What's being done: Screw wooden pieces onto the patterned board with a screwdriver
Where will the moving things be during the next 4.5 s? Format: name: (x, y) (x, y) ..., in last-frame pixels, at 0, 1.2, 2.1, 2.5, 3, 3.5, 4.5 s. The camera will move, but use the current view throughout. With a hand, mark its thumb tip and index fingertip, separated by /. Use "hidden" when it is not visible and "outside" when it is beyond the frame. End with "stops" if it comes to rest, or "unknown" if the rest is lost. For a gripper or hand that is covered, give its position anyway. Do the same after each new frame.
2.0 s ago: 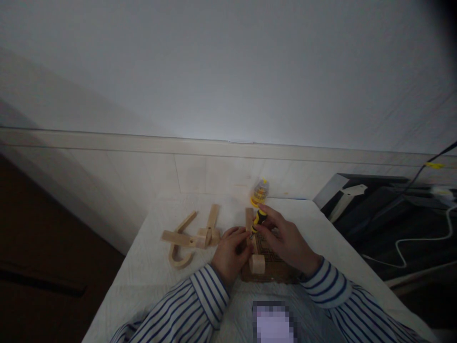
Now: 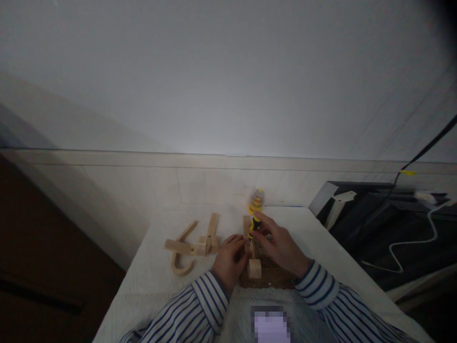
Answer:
left hand: (246, 253)/(250, 241) (250, 237)/(246, 222) (253, 236)/(253, 231) (253, 235)/(254, 229) (253, 236)/(256, 229) stops
right hand: (255, 233)/(252, 214) (252, 232)/(248, 214) (256, 226)/(245, 217) (256, 226)/(246, 217) (254, 226)/(245, 218) (255, 225)/(245, 216) (257, 223)/(246, 216)

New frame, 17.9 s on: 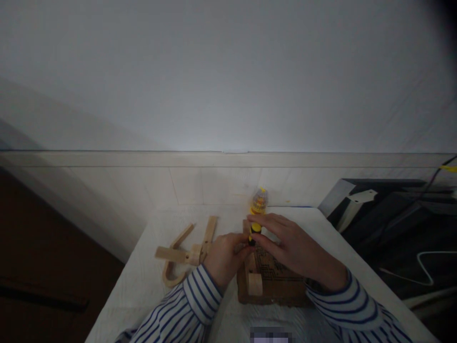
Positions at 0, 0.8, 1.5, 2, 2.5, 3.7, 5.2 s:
right hand: (257, 237)/(246, 220) (255, 238)/(246, 228) (254, 238)/(243, 229) (256, 237)/(245, 228) stops

